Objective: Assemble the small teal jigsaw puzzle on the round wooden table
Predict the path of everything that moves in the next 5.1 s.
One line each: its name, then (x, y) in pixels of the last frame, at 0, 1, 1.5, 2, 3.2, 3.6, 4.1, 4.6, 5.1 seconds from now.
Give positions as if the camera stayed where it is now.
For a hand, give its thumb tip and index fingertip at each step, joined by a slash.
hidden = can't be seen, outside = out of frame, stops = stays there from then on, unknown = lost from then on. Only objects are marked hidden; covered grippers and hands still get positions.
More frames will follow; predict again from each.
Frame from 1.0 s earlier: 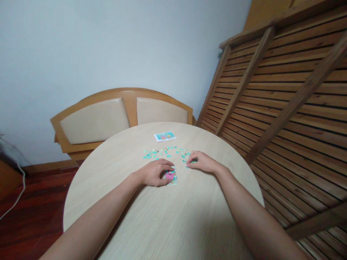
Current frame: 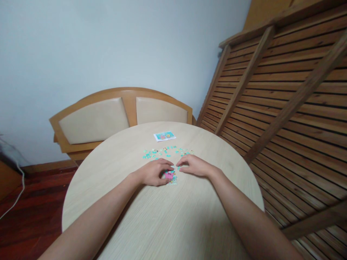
left hand: (169, 181)/(174, 172) (169, 181)/(176, 171) (170, 181)/(176, 172) (155, 164)/(157, 161) (154, 160)/(153, 158) (144, 156)/(145, 155) (145, 156)/(144, 154) (158, 162)/(156, 153) (154, 160)/(156, 155)
right hand: (180, 170)/(176, 168) (178, 171)/(176, 167) (178, 171)/(175, 169) (178, 171)/(176, 167) (175, 172)/(173, 168) (186, 163)/(182, 157) (194, 159)/(191, 155) (193, 155)/(191, 151) (184, 156)/(182, 150)

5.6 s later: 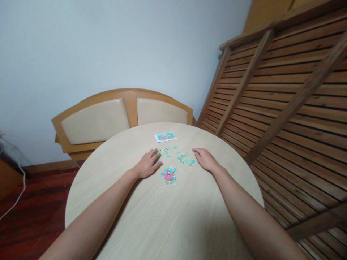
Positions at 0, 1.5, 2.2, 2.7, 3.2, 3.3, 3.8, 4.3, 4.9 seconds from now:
small teal puzzle piece: hidden (193, 159) (177, 162) (176, 163) (177, 164) (177, 163) hidden hidden hidden
left hand: (161, 163)/(161, 156) (170, 177)/(174, 166) (174, 177)/(176, 165) (174, 178)/(177, 165) (174, 177)/(177, 165) (174, 177)/(177, 165) (154, 158)/(155, 153) (156, 158)/(157, 154) (142, 153)/(145, 150)
right hand: (195, 153)/(191, 150) (193, 161)/(192, 160) (178, 164)/(176, 164) (177, 164)/(176, 165) (178, 164)/(176, 166) (178, 164)/(176, 166) (181, 163)/(179, 163) (184, 162)/(180, 161) (185, 161)/(183, 159)

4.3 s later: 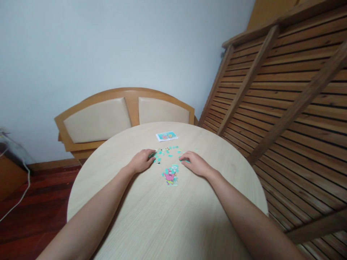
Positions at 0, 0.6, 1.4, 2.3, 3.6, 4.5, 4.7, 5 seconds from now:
left hand: (155, 158)/(156, 153) (141, 153)/(144, 149) (147, 154)/(148, 153) (150, 157)/(148, 158) (159, 163)/(159, 154) stops
right hand: (183, 162)/(179, 161) (184, 161)/(182, 159) (185, 161)/(182, 159) (189, 159)/(186, 157) (187, 161)/(184, 158) (193, 156)/(188, 148) (194, 156)/(193, 144) (191, 157)/(187, 148)

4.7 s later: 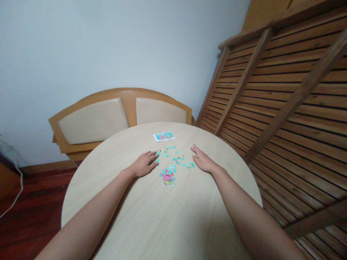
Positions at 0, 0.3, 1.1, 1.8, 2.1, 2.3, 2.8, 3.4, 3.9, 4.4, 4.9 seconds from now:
left hand: (158, 163)/(159, 156) (158, 163)/(159, 156) (160, 165)/(159, 155) (159, 165)/(158, 156) (159, 165)/(158, 155) (159, 164)/(158, 155) (168, 169)/(163, 154) (164, 167)/(162, 157) (158, 161)/(158, 158) (157, 161)/(157, 157) (164, 166)/(165, 159)
right hand: (193, 156)/(191, 144) (190, 157)/(186, 148) (185, 164)/(183, 159) (189, 165)/(188, 156) (191, 159)/(189, 156) (189, 158)/(186, 157) (180, 165)/(181, 153) (180, 162)/(178, 157) (178, 165)/(177, 164) stops

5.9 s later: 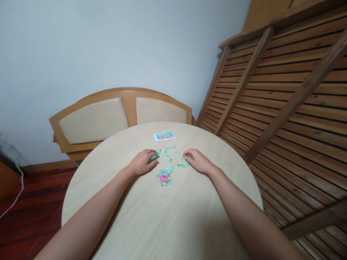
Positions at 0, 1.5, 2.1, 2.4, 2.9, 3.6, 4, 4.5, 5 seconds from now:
small teal puzzle piece: hidden (192, 165) (191, 166) (183, 168) (174, 171) (173, 173) (181, 162) hidden hidden
left hand: (158, 162)/(159, 158) (149, 158)/(152, 158) (165, 173)/(169, 164) (168, 178)/(172, 168) stops
right hand: (185, 157)/(183, 157) (191, 160)/(190, 160) (192, 168)/(192, 166) (183, 170)/(184, 170) (177, 171)/(174, 172) (176, 173)/(173, 174) (183, 162)/(180, 163) (187, 163)/(185, 163) (190, 158)/(187, 156)

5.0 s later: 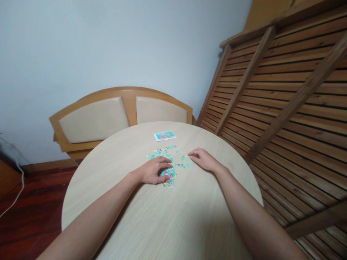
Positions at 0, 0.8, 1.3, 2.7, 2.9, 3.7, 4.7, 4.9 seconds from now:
small yellow and teal puzzle piece: hidden hidden (188, 159) (178, 173) stops
right hand: (191, 157)/(188, 156) (186, 159)/(185, 158) (188, 159)/(189, 158) (178, 171)/(177, 173) (179, 172)/(176, 174) stops

